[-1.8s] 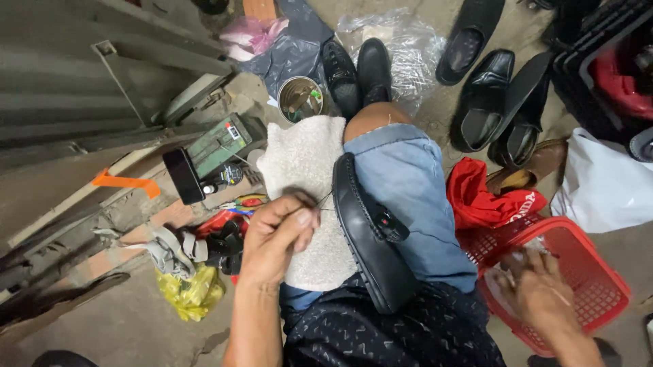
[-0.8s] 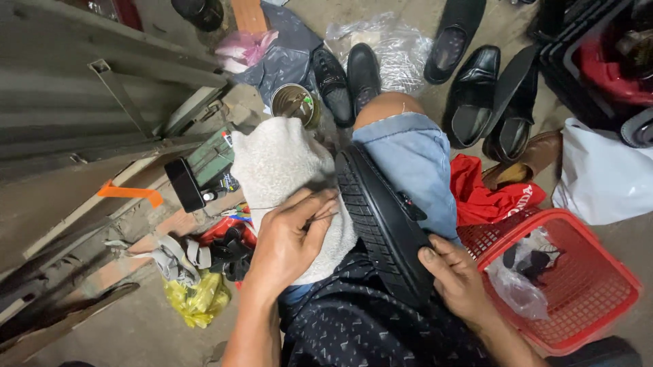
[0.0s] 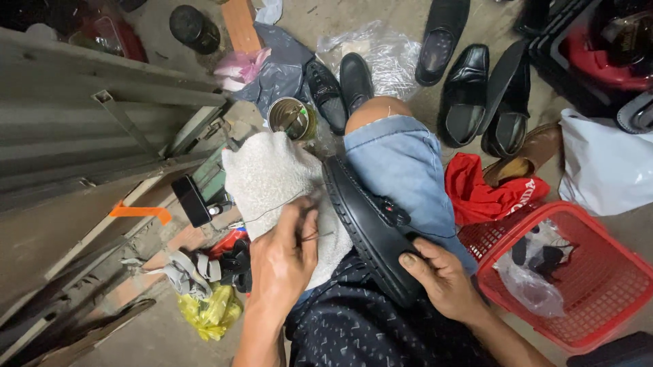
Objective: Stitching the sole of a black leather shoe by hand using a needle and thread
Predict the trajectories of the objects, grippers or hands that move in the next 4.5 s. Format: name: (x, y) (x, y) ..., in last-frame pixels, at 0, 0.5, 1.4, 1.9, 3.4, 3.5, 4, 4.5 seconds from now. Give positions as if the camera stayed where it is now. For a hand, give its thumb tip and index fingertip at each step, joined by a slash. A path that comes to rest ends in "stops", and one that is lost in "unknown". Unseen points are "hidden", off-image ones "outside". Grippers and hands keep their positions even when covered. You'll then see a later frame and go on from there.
black leather loafer with buckle: (372, 229) (371, 232) (356, 236) (356, 236) (358, 240) (359, 239) (394, 247) (406, 240)
stitching awl needle: (310, 236) (312, 209) (113, 365) (228, 231) (290, 219) (292, 220) (289, 211) (355, 240)
black thread: (281, 205) (256, 221) (301, 208) (291, 205) (305, 205) (306, 204) (315, 220) (298, 222)
left hand: (313, 216)/(312, 204) (320, 202)/(321, 190) (91, 350)/(105, 359) (245, 228)/(233, 215) (296, 217)/(311, 202) (302, 212)/(311, 204) (294, 228)/(292, 208) (333, 268)/(347, 243)
right hand: (404, 257)/(421, 273) (402, 258)/(421, 273) (392, 246)/(408, 255) (437, 292)/(430, 318) (406, 296)/(394, 257) (378, 275)/(366, 247) (435, 268)/(415, 248) (442, 258)/(400, 235)

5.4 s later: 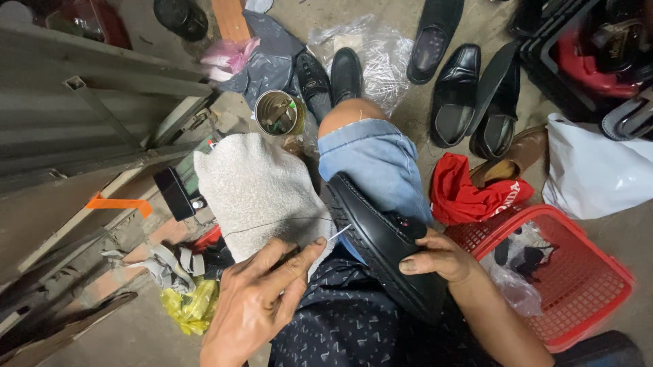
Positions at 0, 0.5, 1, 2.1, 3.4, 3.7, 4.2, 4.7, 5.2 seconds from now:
black leather loafer with buckle: (386, 244) (343, 241) (351, 238) (314, 232) (314, 232) (321, 235) (317, 227) (327, 223) (341, 231)
stitching awl needle: (329, 239) (283, 222) (298, 211) (255, 241) (255, 245) (267, 237) (275, 226) (281, 216) (285, 211)
left hand: (301, 267)/(322, 238) (259, 248)/(277, 223) (262, 238)/(301, 209) (248, 258)/(255, 239) (252, 260)/(262, 241) (255, 255)/(268, 244) unknown
right hand: (403, 268)/(378, 249) (344, 261)/(337, 262) (345, 261)/(342, 263) (413, 230)/(404, 212) (363, 260)/(349, 258) (337, 266)/(341, 274) (341, 250)/(342, 248) (332, 241)/(328, 237) (351, 233)/(369, 250)

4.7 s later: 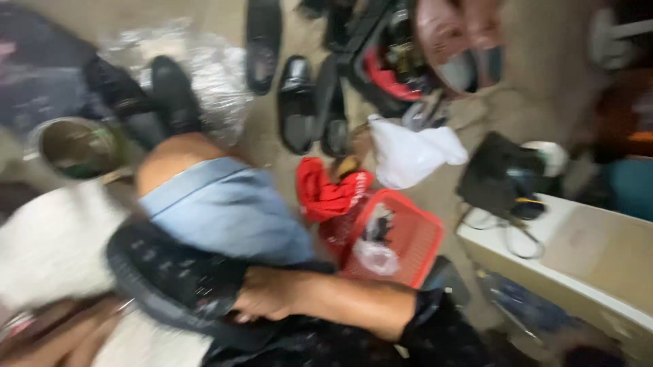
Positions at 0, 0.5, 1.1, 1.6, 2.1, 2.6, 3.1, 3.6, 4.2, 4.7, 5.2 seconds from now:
black leather loafer with buckle: (194, 287) (215, 297) (213, 293) (213, 299) (212, 307) (206, 316) (213, 307) (213, 307) (211, 301) (220, 292) (219, 296)
stitching awl needle: (120, 307) (123, 310) outside outside outside outside outside (103, 357) (118, 365) (132, 325) outside
black thread: hidden hidden (103, 312) (103, 312) (115, 333) (84, 357) (110, 335) (132, 300) (112, 333) outside (97, 314)
left hand: (84, 332)/(120, 311) (91, 355)/(113, 324) outside (72, 354)/outside (117, 366)/(123, 361) outside outside (99, 344)/(93, 341) (115, 344)/outside (145, 303)/(145, 288) outside
right hand: (206, 309)/(199, 301) (228, 292)/(254, 304) (246, 301)/(233, 303) (304, 269)/(300, 227) (143, 323)/(100, 283) (141, 331)/(106, 287) (257, 299)/(254, 292) (357, 258)/(346, 247) (237, 327)/(228, 320) (248, 313)/(239, 295) (265, 285)/(258, 266)

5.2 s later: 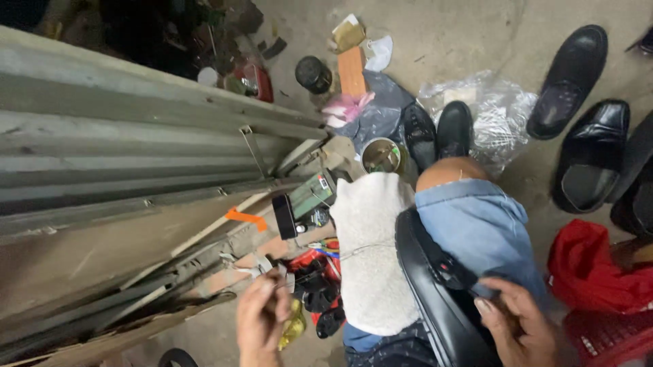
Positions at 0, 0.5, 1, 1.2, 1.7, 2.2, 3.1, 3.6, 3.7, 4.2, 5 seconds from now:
black leather loafer with buckle: (441, 288) (441, 288) (441, 288) (441, 288) (441, 288) (441, 288) (433, 284) (482, 302) (482, 303) (476, 301) (438, 286)
stitching awl needle: (273, 291) (299, 274) (323, 257) (329, 254) (366, 265) (369, 266) (375, 270) (386, 264) (406, 272) (430, 280) (385, 255)
black thread: (367, 247) (374, 243) (371, 240) (371, 240) (386, 240) (386, 245) (386, 253) (349, 265) stops
left hand: (272, 285)/(284, 280) (194, 323)/(207, 332) (332, 253)/(336, 245) (341, 246)/(343, 238) (384, 259)/(379, 227) (380, 252)/(386, 246) (387, 256)/(391, 249) (380, 300)/(379, 264) (392, 305)/(397, 275) (402, 303)/(417, 283) (361, 269)/(383, 257)
right hand: (482, 303)/(481, 284) (482, 324)/(477, 301) (483, 330)/(478, 297) (480, 318)/(493, 338) outside (472, 313)/(500, 338) (446, 321)/(432, 289) (537, 337)/(537, 310) (541, 338)/(534, 308) (516, 338)/(512, 320) (432, 313)/(440, 321)

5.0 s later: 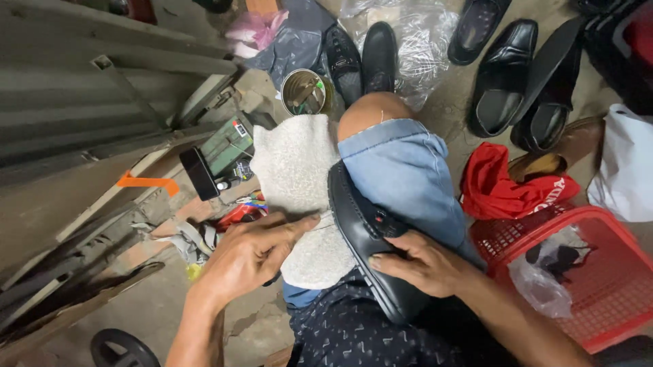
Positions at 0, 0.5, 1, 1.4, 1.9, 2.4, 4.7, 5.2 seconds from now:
black leather loafer with buckle: (374, 240) (373, 215) (374, 225) (366, 239) (351, 253) (351, 253) hidden hidden
stitching awl needle: (316, 216) (331, 205) (336, 209) (325, 214) (304, 222) (306, 223) hidden hidden
left hand: (291, 236)/(315, 218) (289, 231)/(335, 206) (301, 241)/(340, 203) (306, 226)/(331, 213) (288, 238)/(297, 229) (297, 234)/(305, 227) (301, 199)/(319, 205) (357, 206)/(345, 196)
right hand: (369, 263)/(377, 269) (374, 248)/(379, 253) (379, 249)/(372, 251) (391, 256)/(373, 240) (475, 236)/(469, 224) (425, 268)/(414, 250) unknown

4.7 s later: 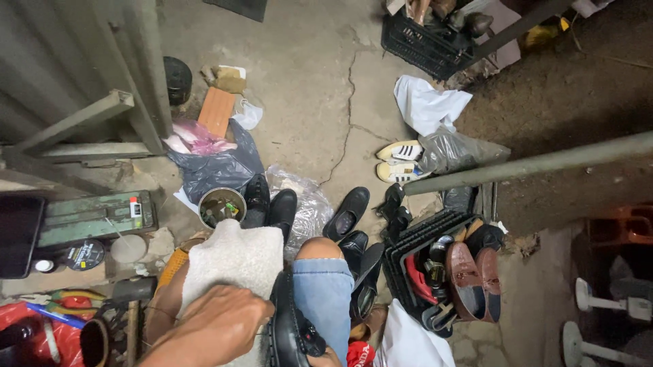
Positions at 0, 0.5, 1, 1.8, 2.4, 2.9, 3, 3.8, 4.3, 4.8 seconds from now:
stitching awl needle: hidden hidden (156, 326) (232, 317) (231, 338) outside outside (255, 345) (247, 334) outside
black thread: hidden hidden hidden (254, 305) (255, 330) (228, 337) (228, 341) (239, 334) (250, 323) (227, 345)
left hand: (221, 310)/(238, 322) (272, 330)/(257, 319) (203, 333)/(168, 319) (235, 323)/(256, 275) (242, 347)/outside outside outside (263, 341)/(258, 313) (255, 333)/(258, 328) outside

